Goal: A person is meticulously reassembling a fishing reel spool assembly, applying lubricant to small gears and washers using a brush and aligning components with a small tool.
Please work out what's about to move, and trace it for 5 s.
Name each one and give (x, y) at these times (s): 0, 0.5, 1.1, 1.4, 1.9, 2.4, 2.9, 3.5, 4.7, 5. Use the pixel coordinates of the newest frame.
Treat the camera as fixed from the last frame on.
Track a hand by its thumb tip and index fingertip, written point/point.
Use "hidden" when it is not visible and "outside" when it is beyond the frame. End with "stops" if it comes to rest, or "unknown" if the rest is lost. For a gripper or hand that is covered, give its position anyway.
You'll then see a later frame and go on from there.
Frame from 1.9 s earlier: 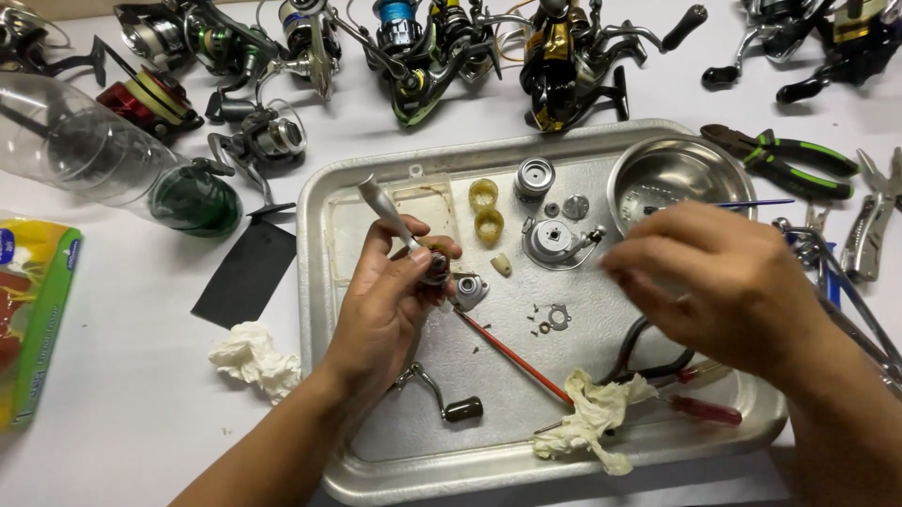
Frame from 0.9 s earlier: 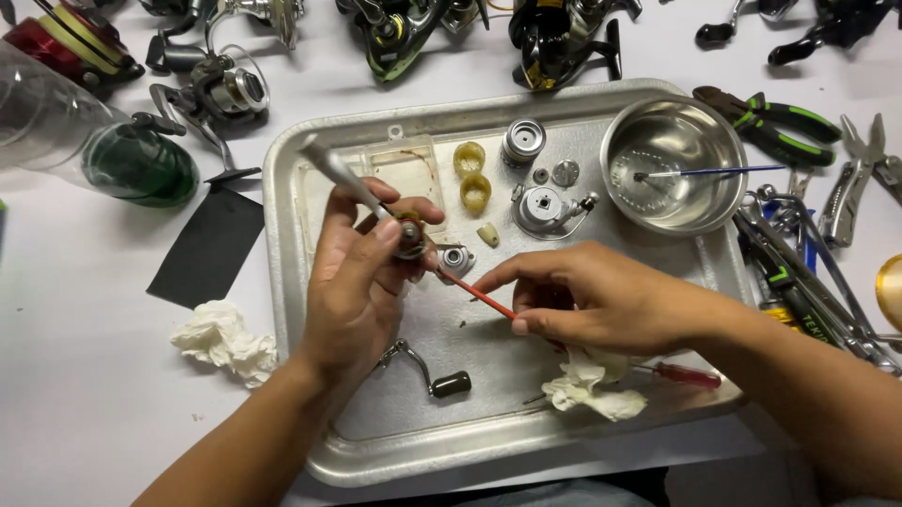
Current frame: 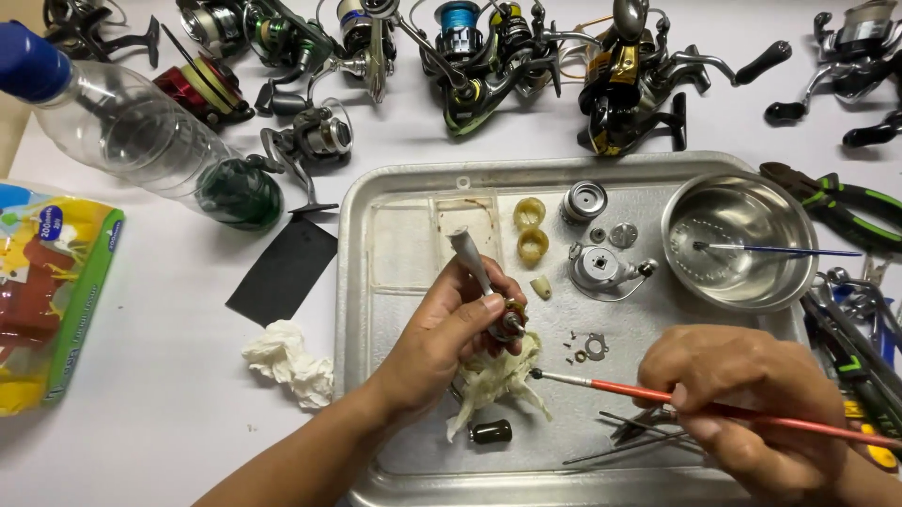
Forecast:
silver fishing reel body: (498, 310) (521, 341) (531, 356) (535, 364) (531, 353) (522, 339) (523, 338) (525, 340) (538, 361) (539, 366)
red-handled paintbrush: (712, 408) (729, 392) (738, 380) (743, 397) (743, 405) (709, 454) (718, 454) (725, 422) (744, 370) (742, 373)
left hand: (499, 303)/(507, 284) (527, 335)/(534, 325) (534, 342)/(536, 340) (537, 346)/(544, 344) (536, 339)/(539, 335) (528, 323)/(520, 321) (529, 320)/(520, 320) (528, 324)/(523, 323) (544, 346)/(530, 338) (543, 350)/(535, 341)
right hand: (702, 423)/(684, 407) (673, 392)/(689, 368) (656, 387)/(663, 371) (648, 394)/(656, 381) (657, 391)/(661, 380) (622, 413)/(639, 407) (624, 405)/(637, 404) (646, 393)/(665, 390) (661, 374)/(681, 362) (660, 386)/(677, 367)

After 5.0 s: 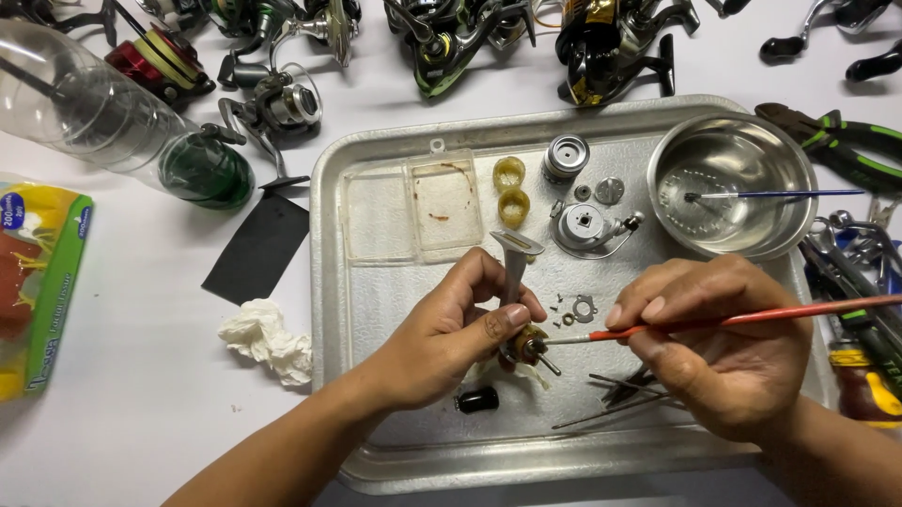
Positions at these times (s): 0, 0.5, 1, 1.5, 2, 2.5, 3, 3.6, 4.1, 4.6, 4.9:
silver fishing reel body: (517, 330) (517, 327) (517, 328) (516, 322) (508, 311) (506, 310) (507, 310) (506, 310) (509, 311) (512, 318) (515, 322)
red-handled paintbrush: (726, 320) (708, 274) (687, 277) (700, 274) (713, 316) (719, 322) (719, 317) (718, 317) (724, 326) (729, 310) (731, 311)
left hand: (520, 313)/(513, 304) (520, 311)/(507, 304) (521, 310)/(508, 303) (515, 306)/(520, 288) (507, 290)/(512, 278) (503, 286)/(507, 276) (504, 287)/(507, 279) (505, 288)/(505, 279) (508, 290)/(509, 280) (514, 299)/(517, 284) (519, 305)/(517, 290)
right hand: (641, 340)/(657, 319) (642, 295)/(664, 287) (622, 302)/(641, 291) (655, 299)/(678, 276) (627, 328)/(657, 325) (627, 333)/(663, 325) (622, 323)/(661, 316) (626, 315)/(665, 313) (619, 327)/(655, 325) (652, 305)/(690, 304) (643, 316)/(670, 310)

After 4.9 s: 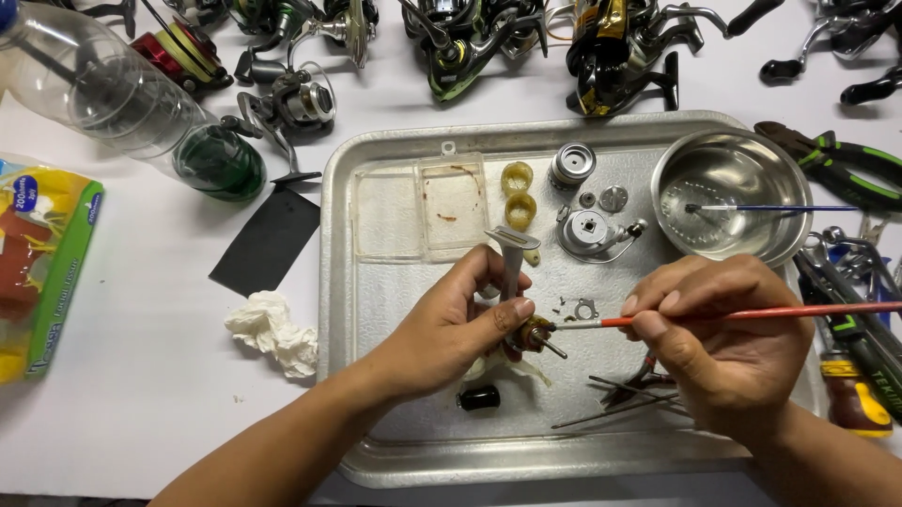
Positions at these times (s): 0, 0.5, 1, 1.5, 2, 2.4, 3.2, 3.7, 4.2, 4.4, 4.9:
silver fishing reel body: (521, 321) (520, 321) (482, 263) (488, 270) (490, 271) (489, 257) (493, 261) (416, 198) (336, 162) (326, 159) (302, 148)
red-handled paintbrush: (733, 314) (722, 322) (751, 276) (754, 296) (744, 307) (753, 306) (731, 346) (653, 345) (616, 360) (685, 318) (577, 329)
grease-stained yellowish tissue: (496, 365) (496, 365) (496, 365) (496, 365) (496, 365) (496, 365) (496, 365) (496, 365) (487, 356) (544, 326) (452, 300)
left hand: (526, 305)/(524, 291) (527, 305)/(524, 293) (477, 247)/(477, 239) (487, 257)/(484, 244) (487, 257)/(486, 242) (496, 259)/(486, 230) (497, 260)/(493, 235) (404, 195)/(397, 174) (315, 158)/(304, 140) (303, 151)/(294, 137) (281, 144)/(273, 131)
right hand: (648, 317)/(674, 312) (643, 337)/(660, 318) (688, 275)/(723, 262) (680, 285)/(717, 278) (654, 293)/(698, 296) (670, 291)/(711, 288) (635, 318)/(671, 319) (570, 332)/(588, 330) (543, 336)/(549, 336) (599, 309)/(631, 305) (483, 317)/(512, 305)

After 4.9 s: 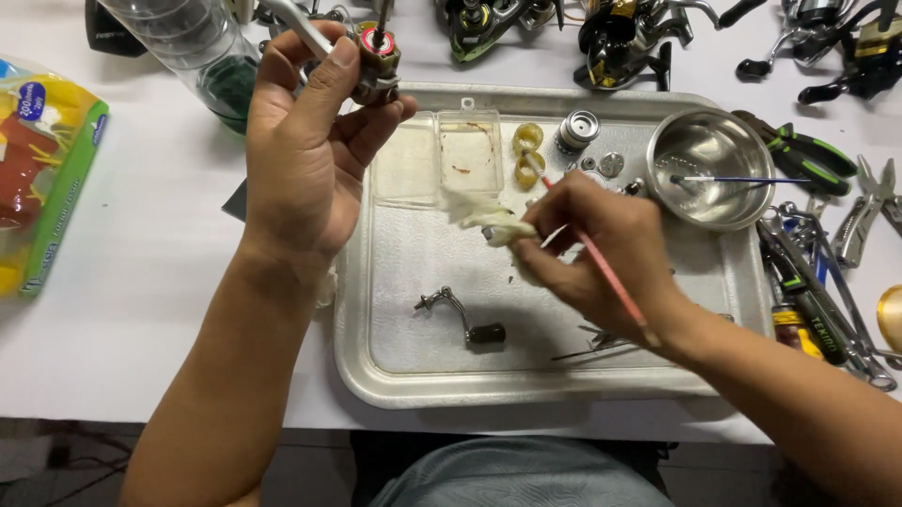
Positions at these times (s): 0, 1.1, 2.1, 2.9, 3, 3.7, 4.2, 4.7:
silver fishing reel body: (364, 59) (476, 153) (537, 232) (546, 235) (547, 238) (551, 246) (536, 240) (538, 241)
red-handled paintbrush: (592, 251) (789, 185) (745, 263) (742, 292) (738, 298) (748, 293) (732, 282) (727, 302)
grease-stained yellowish tissue: (488, 215) (410, 232) stops
left hand: (349, 49)/(337, 39) (475, 138)/(475, 126) (539, 212)/(520, 209) (552, 217)/(544, 203) (554, 218)/(543, 211) (554, 227)/(550, 206) (541, 212)/(537, 205) (543, 215)/(527, 218)
right hand: (506, 243)/(534, 230) (751, 155)/(744, 150) (698, 226)/(685, 231) (661, 274)/(657, 262) (654, 276)/(652, 268) (676, 271)/(673, 266) (644, 269)/(650, 261) (630, 280)/(640, 272)

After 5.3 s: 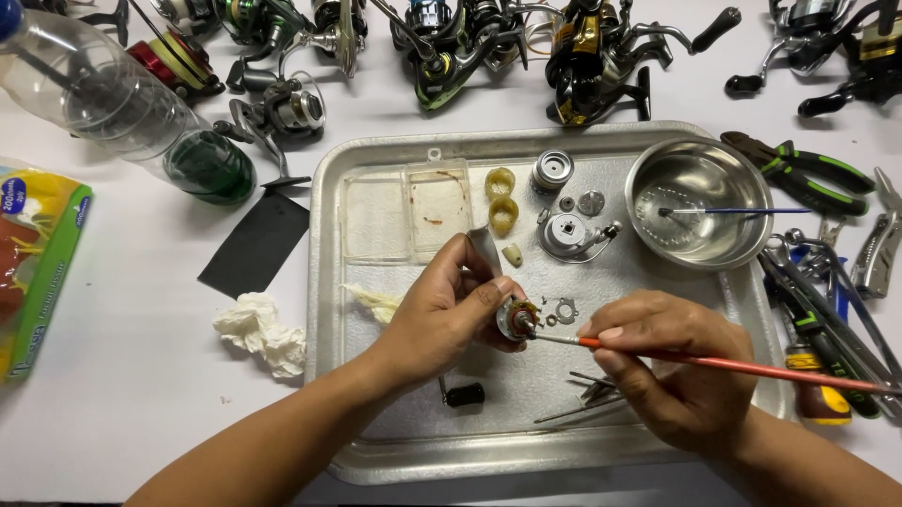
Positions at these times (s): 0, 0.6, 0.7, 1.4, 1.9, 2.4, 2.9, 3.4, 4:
red-handled paintbrush: (705, 361) (722, 328) (723, 333) (729, 359) (741, 347) (743, 349) (740, 351) (739, 353) (732, 381)
left hand: (510, 280)/(503, 278) (513, 287)/(500, 287) (515, 288)/(504, 285) (522, 293)/(514, 283) (521, 295)/(520, 281) (521, 297)/(521, 278) (519, 295)/(521, 262) (516, 291)/(514, 288) (523, 295)/(521, 282)
right hand: (605, 356)/(612, 344) (627, 323)/(645, 312) (614, 332)/(633, 319) (627, 354)/(644, 346) (638, 339)/(656, 335) (637, 341)/(651, 338) (636, 345)/(651, 339) (634, 349)/(653, 341) (627, 365)/(655, 359)

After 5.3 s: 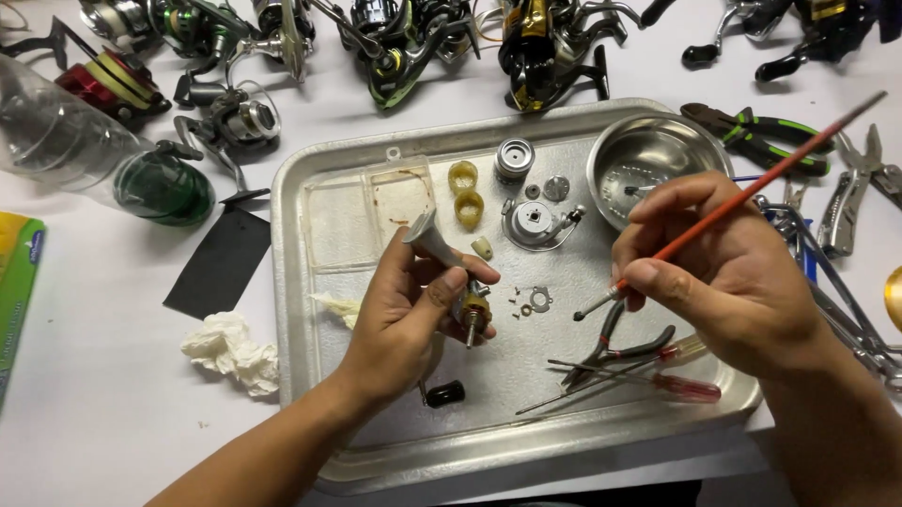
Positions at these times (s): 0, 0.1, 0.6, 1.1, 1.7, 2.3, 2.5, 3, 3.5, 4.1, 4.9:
silver fishing reel body: (465, 293) (463, 292) (427, 273) (408, 279) (430, 281) (447, 289) (452, 292) (459, 297) stops
red-handled paintbrush: (719, 213) (720, 202) (673, 265) (415, 145) (381, 177) stops
red-handled screwdriver: (671, 384) (671, 384) (671, 384) (671, 384) (671, 384) (671, 384) (671, 384) (556, 369) (560, 357) (581, 372) (528, 385)
yellow-handled screwdriver: (657, 358) (657, 358) (657, 358) (657, 358) (657, 358) (657, 358) (657, 358) (547, 386) (552, 383) (555, 363) hidden
left hand: (458, 274)/(460, 255) (454, 270)/(455, 252) (412, 241)/(411, 240) (400, 242)/(397, 246) (422, 246)/(420, 247) (450, 269)/(434, 263) (456, 271)/(439, 266) (460, 279)/(448, 265) (463, 280)/(454, 270) stops
right hand: (636, 272)/(639, 224) (640, 260)/(656, 228) (619, 250)/(608, 234) (433, 179)/(425, 150) (393, 190)/(387, 163) (593, 312)/(584, 314) (594, 376)/(603, 356) (585, 367)/(585, 358) (583, 362)/(592, 358) (566, 323)/(539, 339) (571, 354)/(544, 332)

